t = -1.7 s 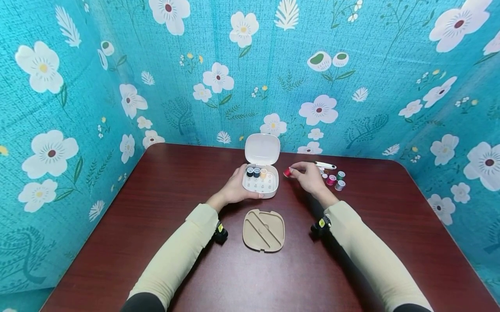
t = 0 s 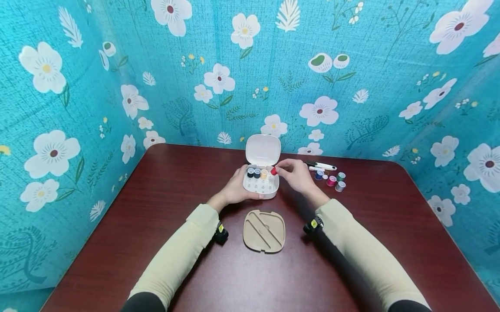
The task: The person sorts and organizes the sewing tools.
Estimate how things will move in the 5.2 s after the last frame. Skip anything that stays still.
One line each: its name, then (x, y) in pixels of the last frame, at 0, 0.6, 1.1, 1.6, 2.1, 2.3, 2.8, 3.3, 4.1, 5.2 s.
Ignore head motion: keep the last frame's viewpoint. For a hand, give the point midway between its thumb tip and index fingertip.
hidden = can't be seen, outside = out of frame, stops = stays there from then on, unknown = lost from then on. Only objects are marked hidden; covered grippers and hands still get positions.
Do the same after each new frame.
right hand: (280, 168) (276, 170) (274, 171) (273, 172) (272, 172) (271, 172) (272, 173) (274, 173) (282, 176) (311, 171)

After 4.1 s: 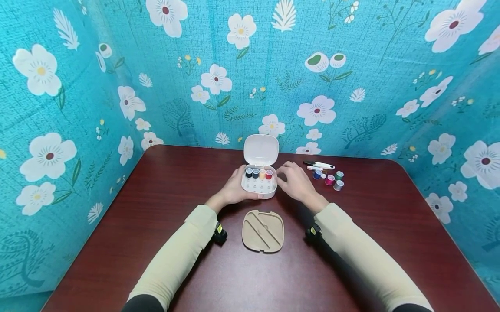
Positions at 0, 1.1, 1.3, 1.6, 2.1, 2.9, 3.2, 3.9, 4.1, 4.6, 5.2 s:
blue thread spool: (317, 174) hidden hidden hidden (314, 175) (313, 174) (311, 175) (305, 177) (303, 177) (293, 176) (282, 175)
right hand: (280, 176) (309, 170) (313, 171) (314, 171) (315, 170) (316, 169) (316, 169) (311, 171) (309, 172) (300, 171) (289, 170)

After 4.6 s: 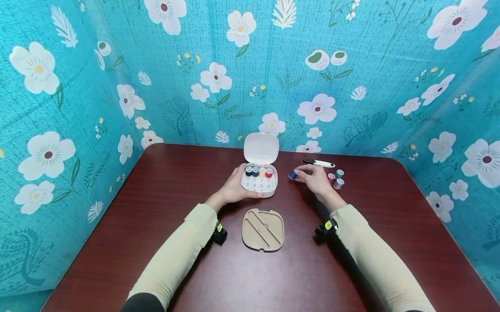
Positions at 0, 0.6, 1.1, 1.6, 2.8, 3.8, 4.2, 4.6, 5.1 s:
blue thread spool: (293, 175) (282, 174) (281, 173) (275, 172) (257, 174) (250, 177) stops
right hand: (300, 170) (289, 169) (287, 168) (282, 168) (261, 171) (253, 175) (252, 176) (253, 176) (256, 175)

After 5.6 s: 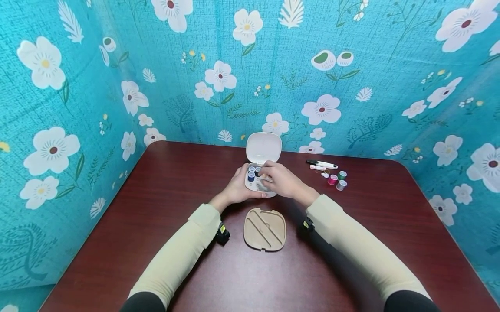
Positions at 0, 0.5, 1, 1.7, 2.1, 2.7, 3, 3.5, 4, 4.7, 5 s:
right hand: (264, 179) (274, 180) (281, 183) (295, 187) (308, 189) (351, 182) (351, 181) (348, 181) (350, 182) (346, 183) (341, 183)

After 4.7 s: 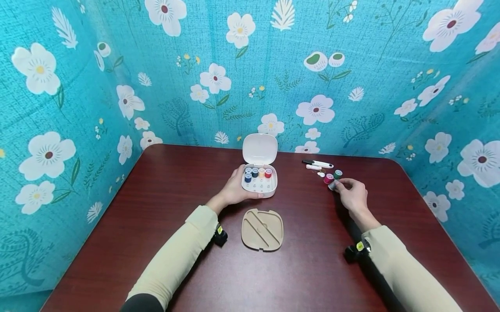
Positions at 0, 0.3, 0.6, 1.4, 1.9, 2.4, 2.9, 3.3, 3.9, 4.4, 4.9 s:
gray thread spool: (333, 185) (328, 186) (320, 184) (293, 178) (283, 176) (271, 173) (265, 173) (260, 175) (257, 177) stops
right hand: (341, 181) (336, 182) (329, 180) (299, 174) (289, 173) (278, 171) (270, 169) (265, 172) (260, 175) stops

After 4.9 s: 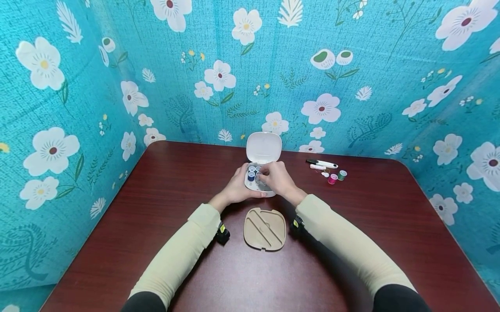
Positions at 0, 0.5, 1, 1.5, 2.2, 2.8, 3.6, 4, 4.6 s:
right hand: (262, 175) (261, 175) (262, 174) (263, 174) (271, 175) (281, 181) (295, 186) (310, 178) (332, 174)

